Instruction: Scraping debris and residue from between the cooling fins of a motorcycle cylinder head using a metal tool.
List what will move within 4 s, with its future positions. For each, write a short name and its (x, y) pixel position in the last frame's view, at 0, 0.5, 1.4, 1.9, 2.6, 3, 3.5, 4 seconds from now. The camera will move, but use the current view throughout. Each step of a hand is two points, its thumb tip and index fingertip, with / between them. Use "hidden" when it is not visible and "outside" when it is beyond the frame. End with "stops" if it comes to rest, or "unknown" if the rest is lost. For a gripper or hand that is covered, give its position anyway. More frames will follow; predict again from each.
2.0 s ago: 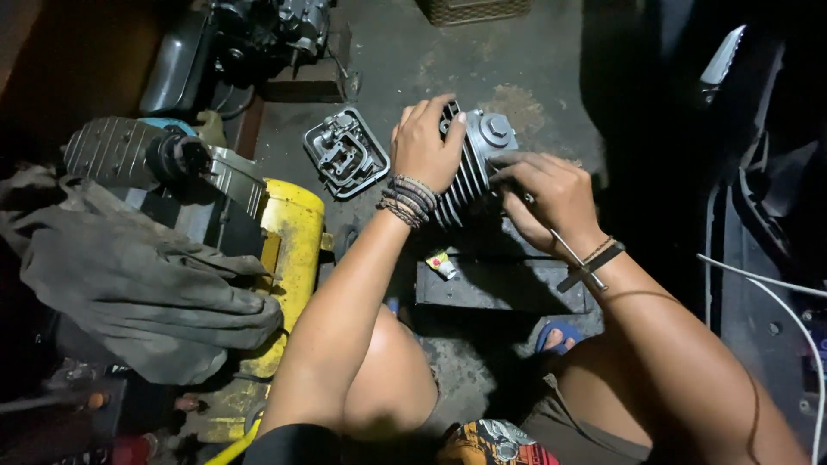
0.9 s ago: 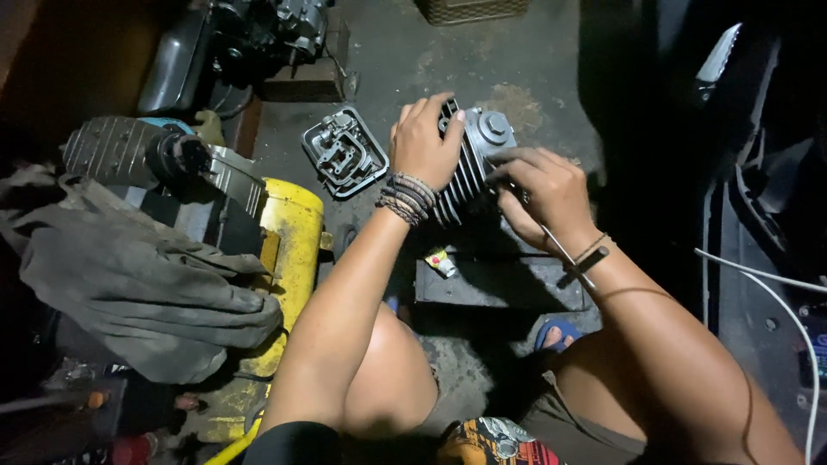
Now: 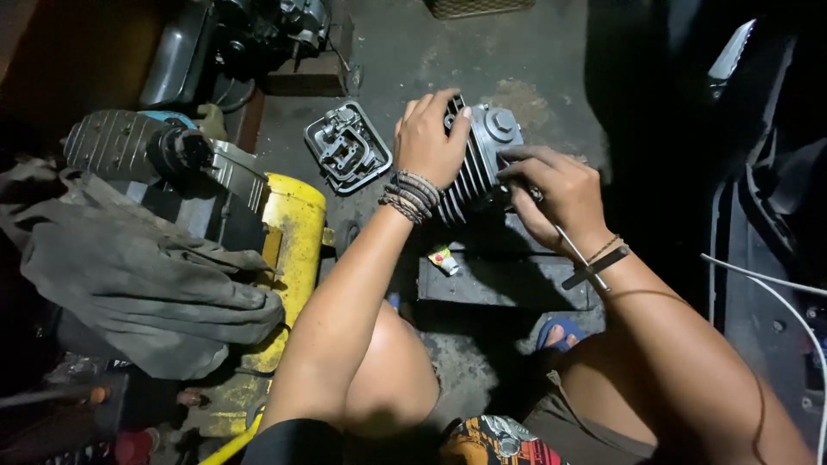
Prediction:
metal T-handle tool: (574, 248) (573, 249) (581, 245) (577, 249) (563, 250) (570, 240) (554, 207) (550, 213)
right hand: (513, 183)/(506, 177) (509, 188)/(504, 181) (518, 189)/(507, 173) (514, 194)/(505, 176) (510, 189)/(501, 173) (513, 185)/(503, 167) (504, 153)/(499, 138) (494, 141)/(495, 145)

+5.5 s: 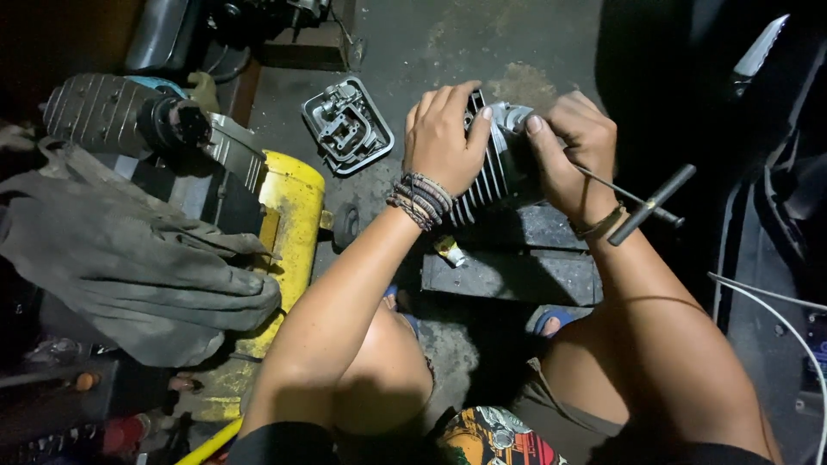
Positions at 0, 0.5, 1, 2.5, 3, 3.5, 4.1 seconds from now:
metal T-handle tool: (616, 190) (620, 188) (612, 188) (614, 185) (599, 183) stops
right hand: (534, 122)/(541, 141) (532, 119)/(545, 141) (525, 120)/(543, 139) (529, 111)/(545, 148) (523, 106)/(529, 135) (525, 108)/(534, 139) (519, 115)/(525, 138)

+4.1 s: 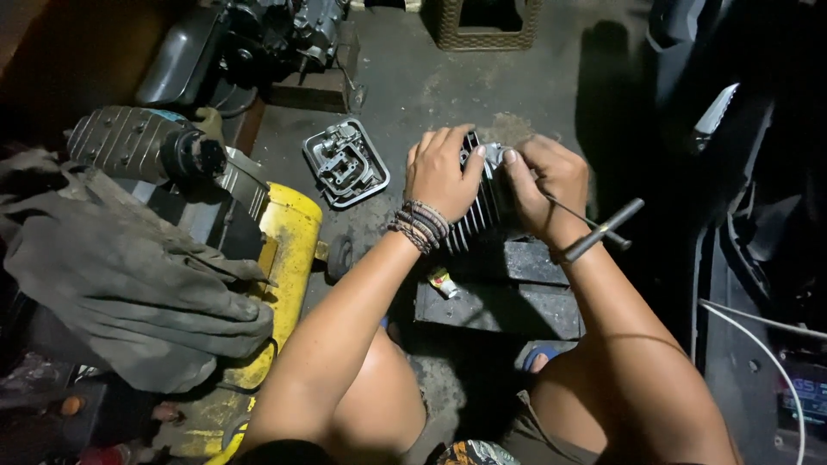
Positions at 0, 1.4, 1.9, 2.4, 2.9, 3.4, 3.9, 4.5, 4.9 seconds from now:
right hand: (510, 152)/(515, 173) (515, 156)/(519, 179) (515, 155)/(520, 178) (520, 153)/(532, 183) (516, 156)/(524, 181) (512, 158)/(521, 183) (509, 154)/(518, 181) (517, 143)/(524, 170) (517, 146)/(522, 174)

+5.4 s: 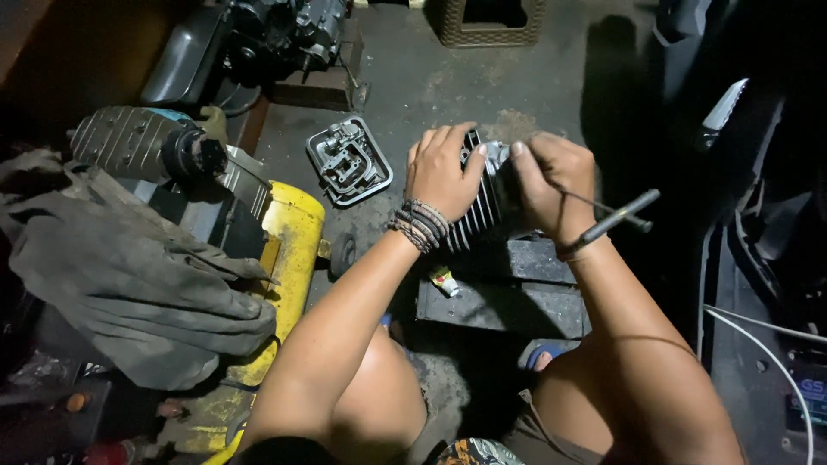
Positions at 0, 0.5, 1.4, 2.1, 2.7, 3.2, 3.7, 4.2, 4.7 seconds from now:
metal T-handle tool: (597, 204) (594, 202) (589, 195) (586, 201) (585, 208) (589, 202) (591, 212) (588, 220) (575, 226)
right hand: (519, 146)/(526, 173) (522, 141)/(528, 170) (526, 130)/(534, 166) (521, 136)/(530, 168) (511, 145)/(522, 172) stops

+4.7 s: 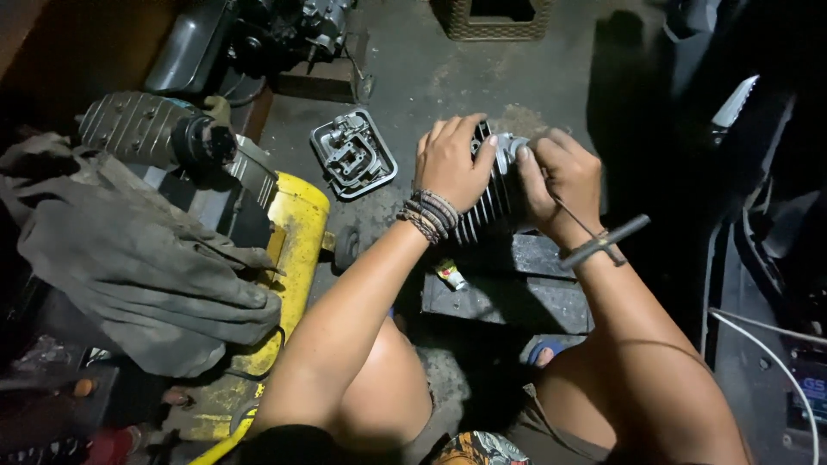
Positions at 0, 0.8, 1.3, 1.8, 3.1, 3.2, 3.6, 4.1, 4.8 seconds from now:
metal T-handle tool: (583, 225) (597, 237) (607, 261) (595, 269) (629, 209) (632, 202) stops
left hand: (494, 139)/(483, 118) (492, 132)/(482, 116) (491, 126)/(480, 114) (479, 123)/(471, 109) (490, 132)/(487, 109) stops
right hand: (522, 147)/(532, 171) (530, 163)/(530, 181) (533, 196)/(541, 216) (537, 219)/(544, 209) (561, 193)/(550, 186) (565, 188)/(552, 181) stops

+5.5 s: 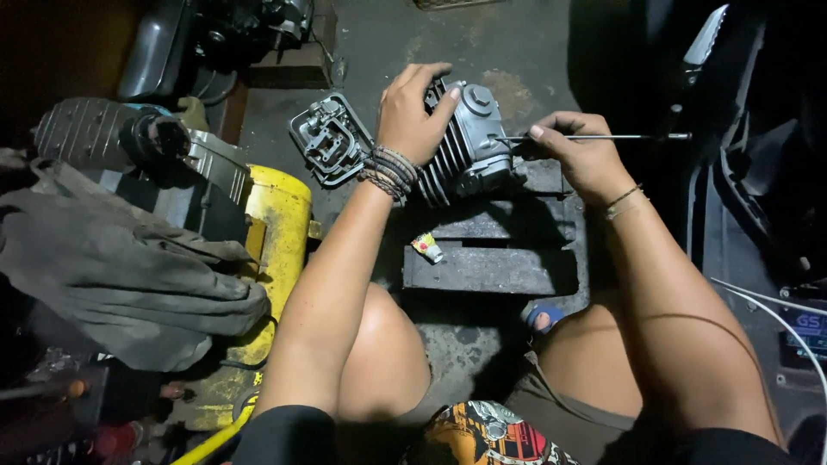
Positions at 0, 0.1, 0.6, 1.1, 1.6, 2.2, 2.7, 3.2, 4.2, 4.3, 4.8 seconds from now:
metal T-handle tool: (603, 137) (598, 139) (600, 134) (606, 132) (605, 132) (609, 130) (612, 135) (619, 148) (606, 169) (602, 175) (593, 185)
right hand: (537, 132)/(530, 139) (530, 134)/(525, 140) (537, 131)/(531, 140) (538, 129)/(533, 136) (536, 129)/(531, 137) (537, 128)/(530, 137) (536, 131)/(537, 141) (542, 133)/(541, 141) (538, 140)/(541, 146) (530, 143)/(534, 149) (538, 140)/(548, 136)

